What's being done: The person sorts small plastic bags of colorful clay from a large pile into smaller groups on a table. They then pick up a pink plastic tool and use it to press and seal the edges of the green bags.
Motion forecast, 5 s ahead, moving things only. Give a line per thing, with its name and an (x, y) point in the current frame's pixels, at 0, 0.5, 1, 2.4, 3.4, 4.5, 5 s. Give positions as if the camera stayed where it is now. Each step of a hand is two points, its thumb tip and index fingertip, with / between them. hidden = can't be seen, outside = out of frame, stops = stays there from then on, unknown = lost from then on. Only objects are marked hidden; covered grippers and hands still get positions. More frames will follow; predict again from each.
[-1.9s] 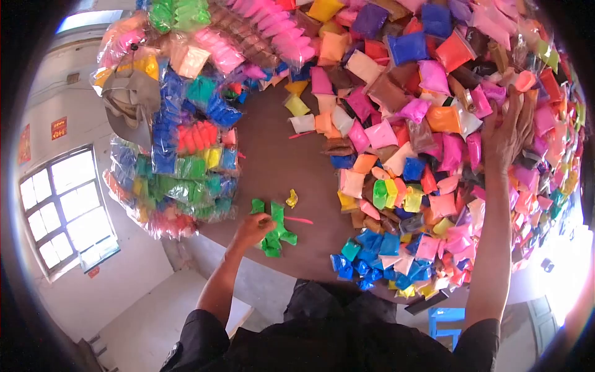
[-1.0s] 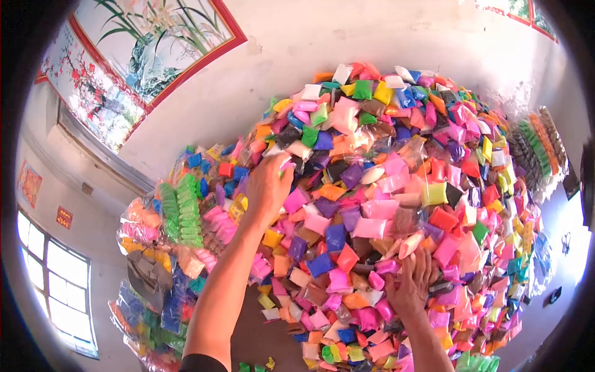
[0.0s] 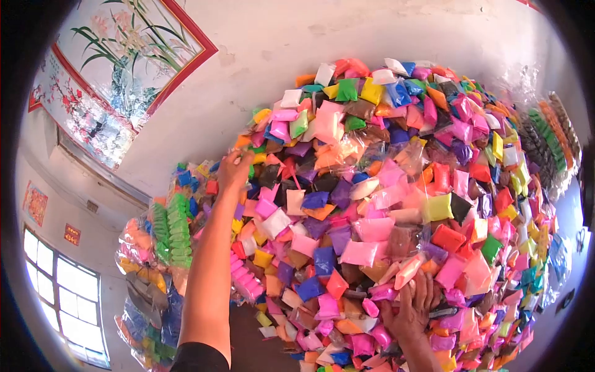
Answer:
green clay bag: (249, 171) (258, 185) outside hidden hidden hidden hidden
green clay bag: (254, 198) (243, 209) outside hidden hidden hidden hidden
green clay bag: (355, 123) (355, 123) hidden (361, 126) (348, 130) outside outside
green clay bag: (347, 89) (347, 89) (347, 89) (347, 89) (351, 102) outside outside
left hand: (249, 154)/(244, 154) (250, 195)/(249, 195) outside (364, 137)/(358, 118) (356, 111)/(336, 104) outside outside
right hand: (385, 303)/(403, 279) (387, 301)/(408, 277) (387, 293)/(398, 277) (383, 301)/(401, 280) (382, 302)/(400, 285) (391, 292)/(405, 274) (394, 292)/(401, 277)

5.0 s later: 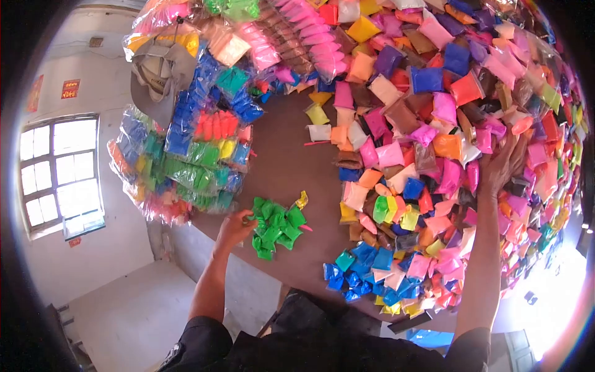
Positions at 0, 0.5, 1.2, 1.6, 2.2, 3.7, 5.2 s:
crumpled yellow clay bag: (302, 199) (302, 199) (312, 207) (313, 227) (316, 241) (315, 311) (304, 293)
light green clay bag: hidden hidden hidden hidden hidden (265, 308) (285, 286)
left hand: (257, 223)/(253, 216) (286, 207)/(279, 199) (318, 215)/(311, 210) (318, 236)/(311, 230) (320, 249)/(313, 242) (281, 298)/(281, 299) (285, 286)/(287, 279)
right hand: (492, 140)/(513, 127) (493, 139)/(514, 126) (493, 139)/(515, 131) (544, 160)/(532, 144) (512, 213)/(515, 204) (322, 312)/(324, 306) (308, 294)/(310, 291)

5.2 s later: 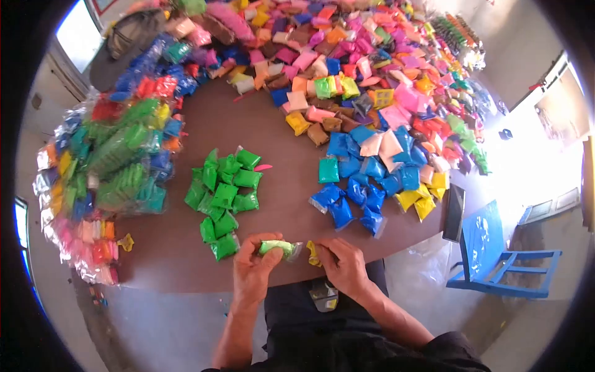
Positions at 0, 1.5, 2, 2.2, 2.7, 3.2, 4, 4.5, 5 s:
crumpled yellow clay bag: (313, 253) (318, 305) hidden hidden hidden hidden (329, 336) (334, 304) (337, 285)
light green clay bag: (277, 248) (279, 285) (455, 207) (468, 184) (462, 147) (451, 120) stops
left hand: (278, 251)/(273, 236) (265, 283)/(291, 287) (261, 292)/(266, 293) (250, 293)/(252, 287) (238, 288)/(242, 288) (230, 282)/(235, 284) (234, 306)/(307, 266) (231, 304)/(290, 270) (249, 305)/(272, 289)
right hand: (320, 250)/(318, 242) (299, 306)/(297, 290) (474, 212)/(467, 213) (485, 191)/(478, 192) (479, 153)/(472, 154) (474, 135)/(466, 134) (309, 338)/(306, 325) (326, 309)/(324, 305) (340, 274)/(340, 267)

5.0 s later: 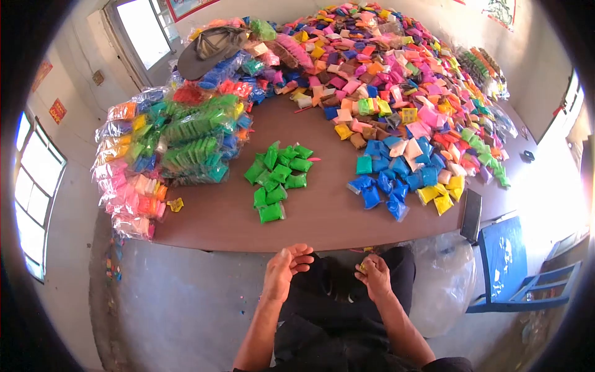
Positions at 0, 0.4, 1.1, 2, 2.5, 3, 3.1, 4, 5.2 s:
crumpled yellow clay bag: (361, 269) (365, 263) (368, 266) (225, 217) (219, 220) stops
teal clay bag: (363, 165) (363, 165) (363, 165) (363, 165) (363, 165) (362, 160) (354, 161) (355, 183) (399, 144)
bunch of blue clay bags: (381, 193) (381, 193) (381, 193) (381, 193) (376, 186) (385, 185) (379, 184) (385, 182) (405, 135)
left hand: (282, 249)/(304, 247) (300, 255)/(306, 252) (312, 265)/(315, 263) (228, 225)/(226, 215) (314, 221)/(311, 209) (369, 165)/(359, 157) (361, 165)/(352, 158) (362, 190)/(356, 175) (398, 149)/(401, 136)
right hand: (365, 260)/(366, 257) (368, 259)/(368, 254) (378, 258)/(367, 257) (383, 250)/(385, 242) (363, 210)/(370, 186) (363, 210)/(366, 189) (364, 209)/(367, 188) (371, 200)/(377, 179) (400, 157)/(410, 136)

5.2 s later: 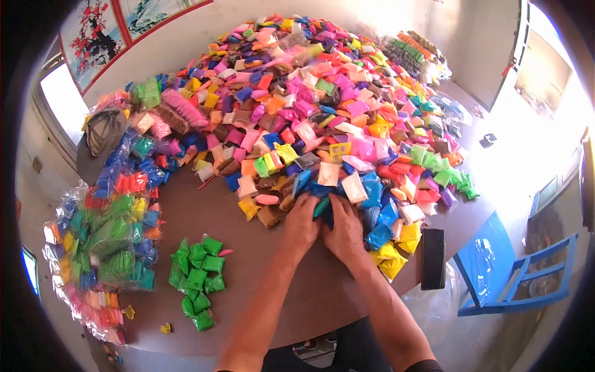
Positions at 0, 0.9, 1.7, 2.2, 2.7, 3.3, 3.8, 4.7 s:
teal clay bag: (321, 207) (312, 250) (320, 234) stops
bunch of blue clay bags: (324, 197) (340, 223) stops
left hand: (320, 216)/(320, 198) (320, 266)/(313, 249) (274, 326)/(268, 318) (275, 327)/(268, 322) (275, 329)/(269, 322) (274, 329)/(269, 324) (274, 328)/(269, 324) (268, 277)/(259, 264)
right hand: (325, 224)/(332, 194) (331, 300)/(335, 291) stops

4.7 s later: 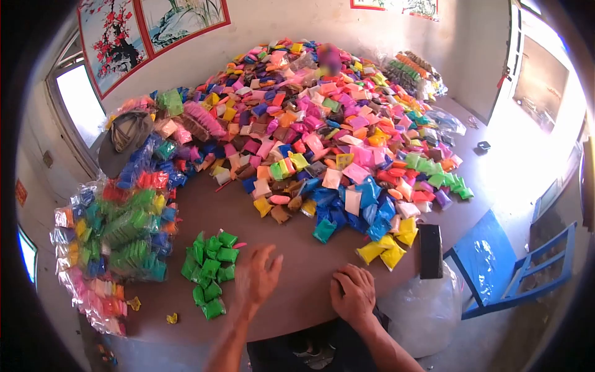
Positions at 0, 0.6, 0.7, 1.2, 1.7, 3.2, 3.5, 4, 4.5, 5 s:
green, orange and yellow clay pack: (288, 166) (294, 163) (293, 162) (262, 106) hidden hidden hidden hidden hidden hidden
pale peach clay bag: hidden hidden hidden (284, 141) (284, 141) hidden (272, 151) (278, 198) (292, 269) hidden
blue clay bag: hidden hidden hidden (264, 156) hidden (266, 152) (261, 161) (254, 177) stops
left hand: (280, 260)/(272, 247) (296, 173)/(294, 151) (294, 172)/(293, 151) (261, 118)/(260, 89) (280, 163)/(272, 146) (275, 152)/(273, 148) (278, 151)/(278, 142) (277, 180)/(286, 184) (301, 264)/(293, 256) (274, 236)/(257, 222)

